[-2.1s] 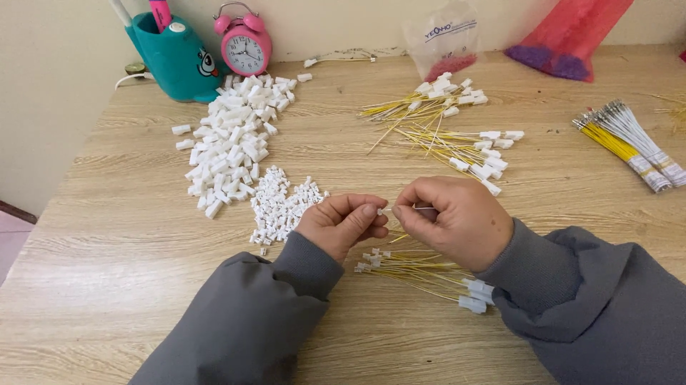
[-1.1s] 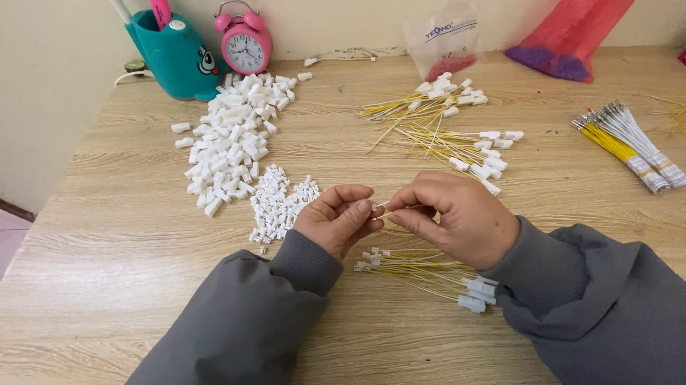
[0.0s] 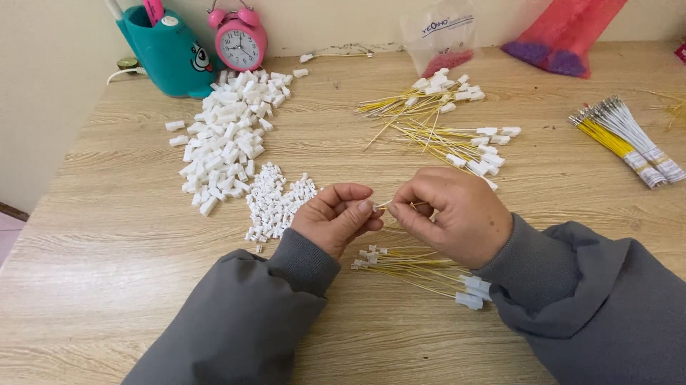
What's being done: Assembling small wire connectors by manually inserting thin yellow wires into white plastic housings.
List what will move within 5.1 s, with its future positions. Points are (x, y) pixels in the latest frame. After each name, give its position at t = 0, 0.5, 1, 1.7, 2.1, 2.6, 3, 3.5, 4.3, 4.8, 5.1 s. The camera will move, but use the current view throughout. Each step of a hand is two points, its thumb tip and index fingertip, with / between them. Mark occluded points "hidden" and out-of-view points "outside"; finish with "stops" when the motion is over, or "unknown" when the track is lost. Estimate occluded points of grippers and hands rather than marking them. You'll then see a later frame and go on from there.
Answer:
yellow and white wire pair with plug: (414, 204) (411, 208) (422, 222) (409, 228) stops
small white connector housing: (374, 206) (374, 208) hidden hidden hidden hidden hidden hidden (366, 225) stops
yellow and white wire pair with plug: hidden hidden hidden (424, 115) (422, 117) (391, 205) (400, 197) (402, 207) (412, 187) (409, 192) (409, 193)
left hand: (368, 203)/(368, 194) (369, 205)/(369, 195) (370, 221)/(380, 214) (386, 234)/(384, 220) (362, 197)/(356, 169) (383, 218)/(376, 197) (368, 206)/(370, 215) (372, 206)/(378, 209) (320, 184)/(319, 173) (326, 191)/(323, 180) (322, 196)/(318, 193)
right hand: (393, 202)/(399, 211) (388, 205)/(390, 213) (473, 116)/(469, 114) (463, 102)/(459, 94) (457, 120)/(457, 106) (408, 202)/(399, 195) (415, 194)/(397, 190) (387, 211)/(381, 206) (412, 183)/(410, 188) (409, 189)/(407, 197) (409, 189)/(406, 196)

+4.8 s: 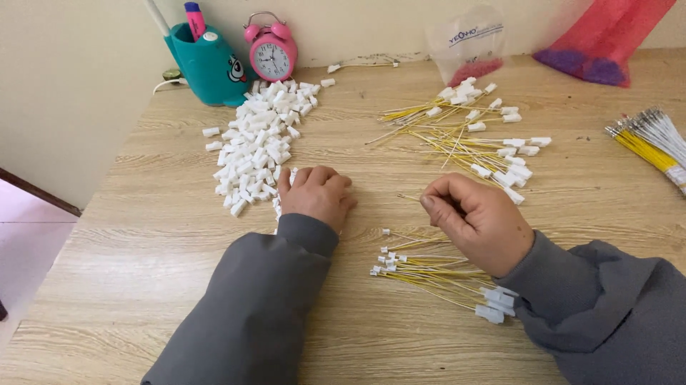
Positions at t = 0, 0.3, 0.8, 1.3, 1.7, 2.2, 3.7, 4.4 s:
yellow and white wire pair with plug: (429, 201) (429, 201) (422, 206) (428, 217) (428, 206) (433, 223) (441, 227) (441, 225)
small white connector housing: hidden hidden (381, 206) (396, 209) (402, 212) (389, 211) (396, 217) (399, 220)
left hand: (349, 197)/(346, 186) (345, 202)/(341, 198) (384, 213)/(390, 196) (398, 210)/(400, 212) (400, 212)/(403, 209) (386, 207)/(392, 200) (389, 210)/(398, 211) (394, 211)/(400, 212)
right hand: (429, 198)/(427, 206) (429, 198)/(426, 205) (427, 204)/(422, 209) (415, 214)/(412, 213) (426, 198)/(423, 207) (417, 218)/(417, 225) (421, 219)/(426, 226) (421, 215)/(426, 225)

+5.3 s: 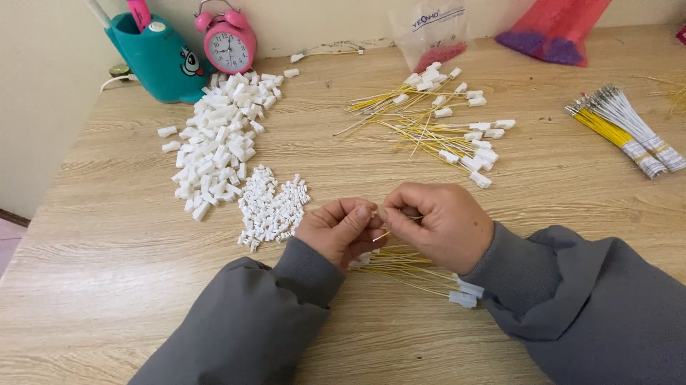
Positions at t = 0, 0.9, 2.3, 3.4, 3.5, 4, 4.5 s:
yellow and white wire pair with plug: (409, 217) (388, 213) (396, 213) (396, 217) (398, 217) (406, 225) (390, 230)
small white connector housing: (374, 214) (357, 203) (366, 209) (373, 213) (372, 214) hidden hidden
left hand: (370, 207)/(375, 208) (350, 197)/(352, 193) (358, 203)/(361, 195) (367, 208)/(367, 200) (368, 210)/(366, 201) (361, 217)/(362, 217) (377, 232)/(379, 228)
right hand: (384, 209)/(385, 217) (375, 228)/(369, 223) (386, 212)/(395, 221) (382, 214)/(387, 220) (380, 217)/(385, 221) (475, 101)/(473, 100) (478, 93)/(470, 92)

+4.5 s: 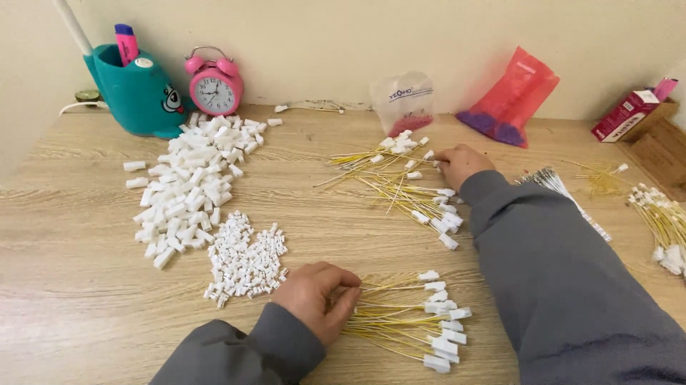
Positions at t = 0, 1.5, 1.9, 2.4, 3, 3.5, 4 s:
yellow and white wire pair with plug: (399, 164) (362, 233) (361, 272) (372, 249) (374, 252) stops
left hand: (356, 289)/(357, 284) (307, 247)/(309, 250) (346, 279)/(343, 276) (277, 240)/(277, 231) (273, 248)/(280, 239) (291, 261)/(290, 259) (324, 248)/(332, 239)
right hand: (443, 161)/(434, 159) (411, 229)/(404, 224) (353, 272)/(351, 274) (368, 249)/(365, 249) (365, 256)/(361, 254) stops

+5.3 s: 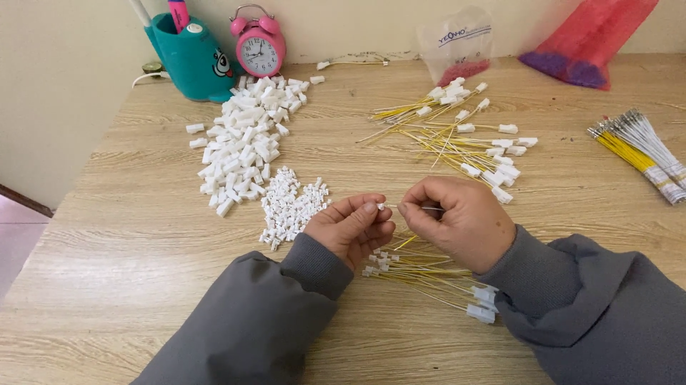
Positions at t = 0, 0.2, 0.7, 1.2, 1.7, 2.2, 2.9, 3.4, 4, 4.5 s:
yellow and white wire pair with plug: (424, 209) (425, 209) (420, 214) (407, 202) (406, 208) (409, 208) (412, 209) (415, 214) (434, 224) (416, 237)
small white connector housing: (381, 206) (381, 206) (385, 212) (373, 203) (376, 206) (379, 208) (379, 209) (384, 211) (388, 220) hidden
left hand: (373, 204)/(381, 200) (373, 204)/(381, 200) (379, 208)/(384, 205) (364, 200)/(366, 194) (368, 204)/(368, 193) (370, 205)/(371, 195) (371, 208)/(372, 197) (376, 210)/(374, 200) (382, 217)/(389, 207) (387, 228)/(392, 225)
right hand: (406, 203)/(405, 208) (402, 204)/(406, 209) (397, 210)/(397, 213) (405, 197)/(394, 203) (394, 209)/(396, 211) (400, 204)/(405, 212) (401, 206)/(409, 216) (399, 208)/(407, 217) (448, 173)/(445, 169) (496, 98)/(475, 80)

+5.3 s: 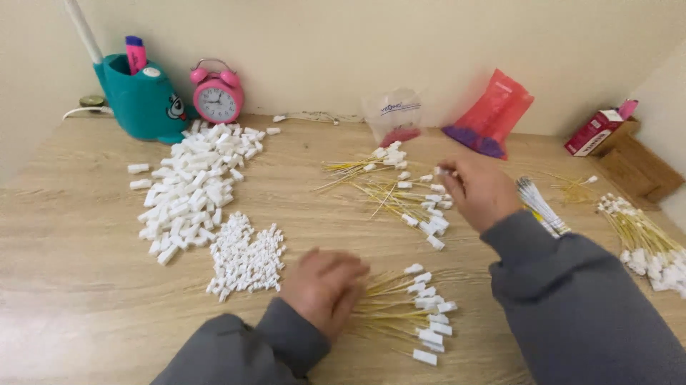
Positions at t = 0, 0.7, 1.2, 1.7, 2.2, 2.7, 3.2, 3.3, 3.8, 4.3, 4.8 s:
yellow and white wire pair with plug: (407, 179) (358, 236) (358, 261) (371, 250) (374, 253) (375, 254) (377, 257) (377, 257) (377, 258) (370, 265) (364, 261)
left hand: (361, 283)/(366, 270) (316, 250)/(319, 252) (339, 266)/(342, 260) (283, 256)/(281, 246) (291, 250)/(287, 245) (334, 261)/(334, 248) (331, 257)/(337, 251) (332, 257)/(338, 252) (334, 258)/(341, 254) (337, 262)/(342, 258) (328, 258)/(331, 247)
right hand: (443, 176)/(441, 166) (400, 230)/(399, 222) (350, 261)/(347, 259) (365, 246)/(361, 239) (362, 251)/(360, 247) (365, 253)/(363, 250) (364, 256)/(362, 256) (363, 256)/(363, 256) (361, 258)/(363, 258) (355, 266)/(357, 268) (360, 259)/(357, 263)

